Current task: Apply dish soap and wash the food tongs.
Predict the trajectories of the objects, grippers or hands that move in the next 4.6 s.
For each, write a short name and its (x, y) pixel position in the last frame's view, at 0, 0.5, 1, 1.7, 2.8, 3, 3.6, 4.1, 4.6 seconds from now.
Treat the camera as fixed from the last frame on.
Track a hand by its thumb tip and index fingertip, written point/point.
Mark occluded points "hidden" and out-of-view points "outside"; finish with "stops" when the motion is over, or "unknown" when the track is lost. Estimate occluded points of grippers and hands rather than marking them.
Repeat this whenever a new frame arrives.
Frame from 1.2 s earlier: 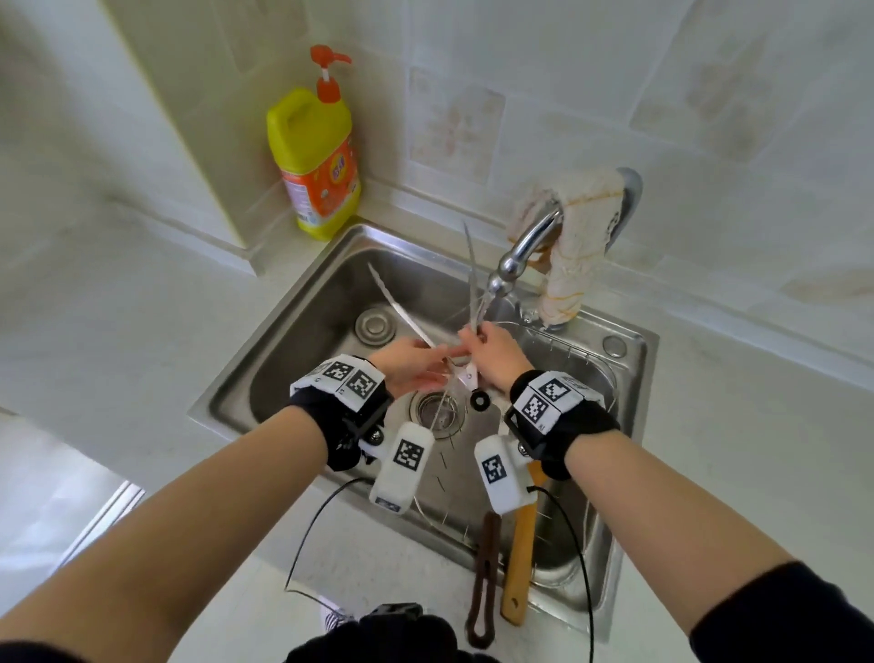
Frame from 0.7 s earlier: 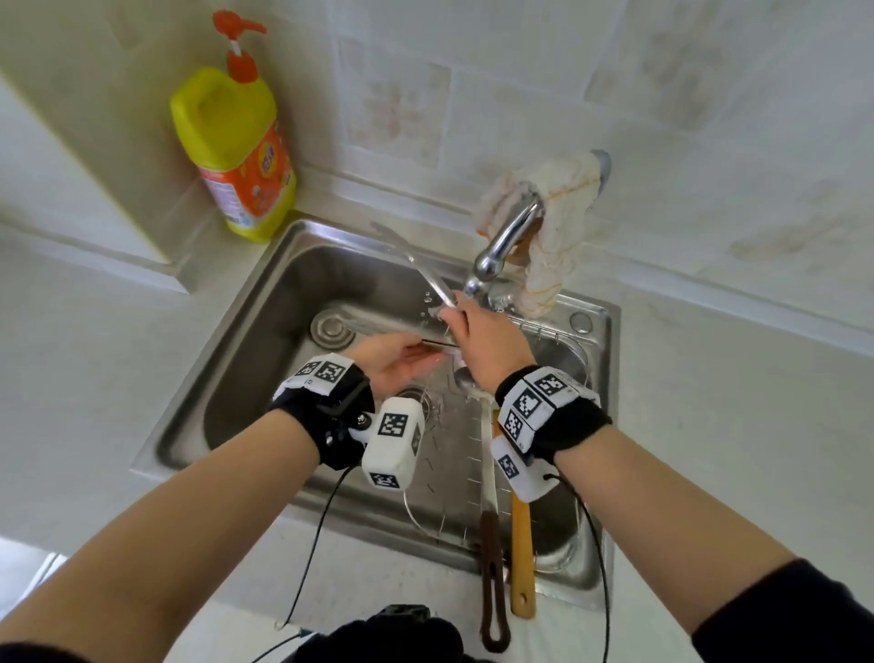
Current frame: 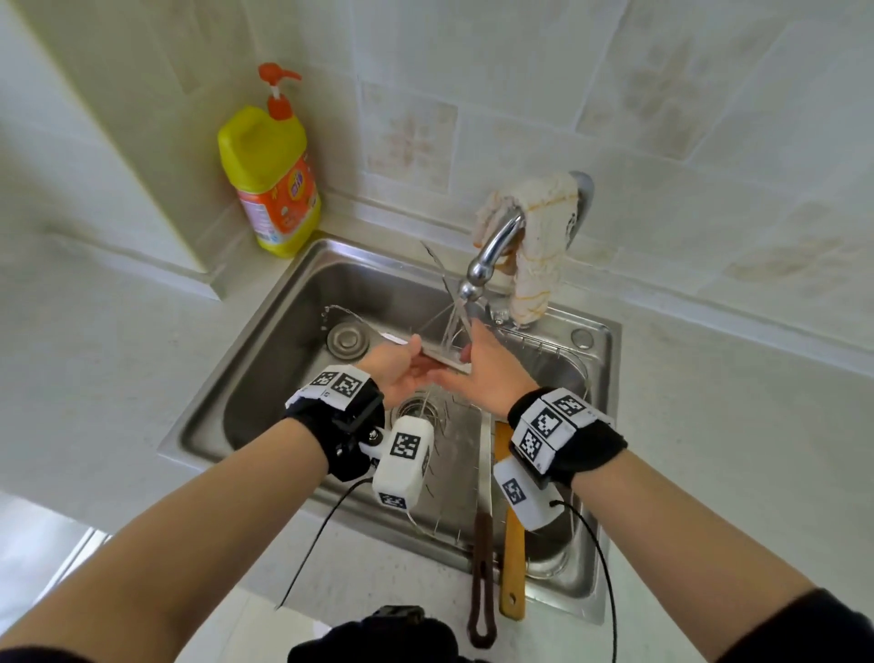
metal food tongs: (432, 351) (419, 338) (362, 368) (354, 383) (459, 322) (464, 297) (448, 298) (433, 320) (430, 400)
left hand: (420, 339)/(440, 350) (448, 338)/(460, 366) (413, 358)/(433, 371) (386, 359)/(388, 383) (423, 412)/(406, 417) (416, 398)/(407, 394) (415, 380)/(406, 378) (392, 382)/(386, 381) (394, 465)/(394, 455)
right hand: (429, 369)/(458, 333) (445, 374)/(467, 368) (394, 395)/(406, 372) (398, 436)/(406, 443) (494, 325)/(497, 334) (492, 295)/(495, 303) (469, 314)/(471, 309) (465, 338)/(451, 334) (452, 276)/(435, 263)

